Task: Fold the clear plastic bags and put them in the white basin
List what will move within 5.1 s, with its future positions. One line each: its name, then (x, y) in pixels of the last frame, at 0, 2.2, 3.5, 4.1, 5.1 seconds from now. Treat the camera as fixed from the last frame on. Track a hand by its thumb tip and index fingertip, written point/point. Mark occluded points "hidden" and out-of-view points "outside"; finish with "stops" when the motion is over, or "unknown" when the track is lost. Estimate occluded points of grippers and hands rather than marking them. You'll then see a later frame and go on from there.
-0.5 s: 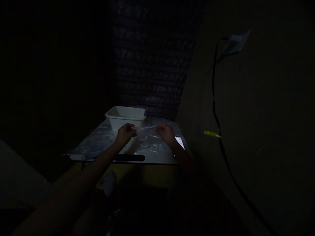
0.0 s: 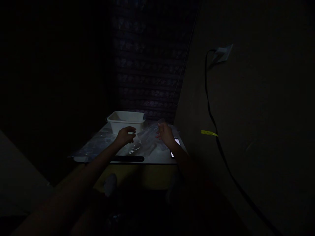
clear plastic bag: (147, 140) (133, 137) (142, 136) (141, 138) (140, 134)
left hand: (135, 136)/(136, 132) (127, 136)/(127, 139) (131, 130)/(132, 132) (132, 129)/(131, 132) (131, 127)/(132, 127)
right hand: (158, 125)/(158, 127) (140, 138)/(141, 141) (150, 134)/(151, 137) (154, 133)/(154, 134) (154, 132)/(152, 131)

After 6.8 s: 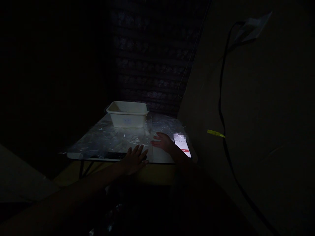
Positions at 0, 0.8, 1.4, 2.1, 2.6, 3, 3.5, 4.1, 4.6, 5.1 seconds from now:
right hand: (158, 135)/(157, 134) (160, 130)/(156, 129) (159, 141)/(154, 140) (157, 147)/(154, 148) stops

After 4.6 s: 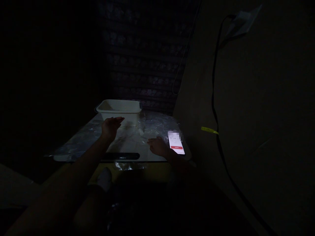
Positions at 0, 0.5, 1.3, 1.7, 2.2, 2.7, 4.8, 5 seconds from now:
left hand: (113, 119)/(121, 118) (111, 148)/(117, 140) (116, 137)/(118, 135) (116, 134)/(121, 131) (107, 133)/(111, 128) (138, 160)/(142, 150) (117, 170)/(117, 173) (119, 168)/(120, 172)
right hand: (151, 147)/(147, 145) (151, 147)/(147, 146) (151, 147)/(147, 145) (151, 147)/(147, 145) (151, 147)/(147, 146) (151, 139)/(150, 138) (137, 142)/(135, 143) (127, 142)/(125, 141)

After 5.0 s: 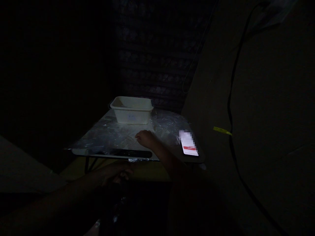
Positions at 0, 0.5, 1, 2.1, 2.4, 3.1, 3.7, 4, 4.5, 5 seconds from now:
clear plastic bag: (142, 146) (141, 147) (142, 148) (143, 147) (142, 148) (143, 149) (143, 148) (143, 149) (143, 149) (151, 146)
left hand: (132, 165)/(132, 168) (133, 164)/(132, 167) (133, 164)/(132, 168) (133, 171)/(129, 175) (131, 173)/(130, 177) (132, 170)/(132, 173) (132, 173)/(131, 176) (132, 174)/(130, 176) (127, 179)/(124, 183) (150, 151)/(153, 147)
right hand: (138, 139)/(136, 138) (134, 140)/(133, 141) (135, 141)/(132, 136) (146, 132)/(145, 134) (142, 138)/(141, 135) (143, 141)/(144, 132) (130, 149)/(133, 132) (133, 144)/(136, 130) (144, 132)/(144, 128) unknown

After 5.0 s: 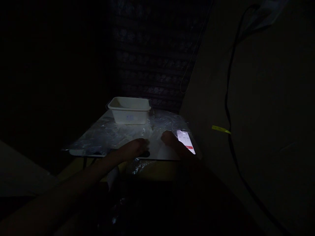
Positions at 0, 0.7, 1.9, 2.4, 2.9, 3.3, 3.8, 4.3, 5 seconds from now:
left hand: (148, 150)/(150, 147) (158, 154)/(158, 145) (141, 136)/(143, 132) (146, 143)/(148, 142) unknown

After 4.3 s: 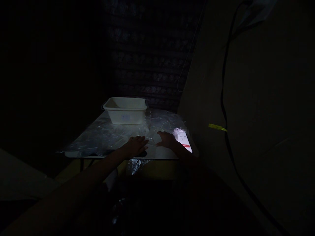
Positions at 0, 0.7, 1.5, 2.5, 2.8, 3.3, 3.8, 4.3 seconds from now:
left hand: (146, 149)/(148, 142) (127, 167)/(136, 143) (128, 159)/(135, 155) (130, 149)/(130, 151) (132, 148)/(132, 148) (134, 146)/(133, 145) (137, 149)/(138, 146) (134, 148)/(133, 145)
right hand: (156, 146)/(157, 134) (161, 153)/(152, 142) (153, 158)/(149, 150) (155, 147)/(152, 149) (154, 144)/(154, 150) stops

